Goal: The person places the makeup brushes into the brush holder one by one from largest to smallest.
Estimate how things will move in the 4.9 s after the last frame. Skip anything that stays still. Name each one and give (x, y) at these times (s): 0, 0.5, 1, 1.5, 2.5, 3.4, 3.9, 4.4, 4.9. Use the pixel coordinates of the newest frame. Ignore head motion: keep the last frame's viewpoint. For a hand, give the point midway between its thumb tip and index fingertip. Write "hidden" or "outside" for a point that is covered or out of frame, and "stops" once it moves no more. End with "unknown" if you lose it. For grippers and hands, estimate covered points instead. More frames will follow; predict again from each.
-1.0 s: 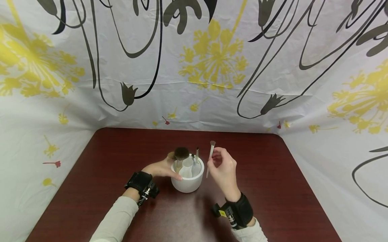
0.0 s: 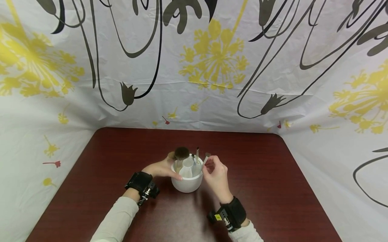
thin white makeup brush with narrow tip: (226, 186) (226, 186) (226, 186) (226, 185) (225, 183) (225, 175) (219, 159) (199, 161) (193, 168)
right hand: (207, 164) (203, 168) (202, 168) (214, 163) (228, 178) (228, 176) (221, 160) (202, 163) (195, 169)

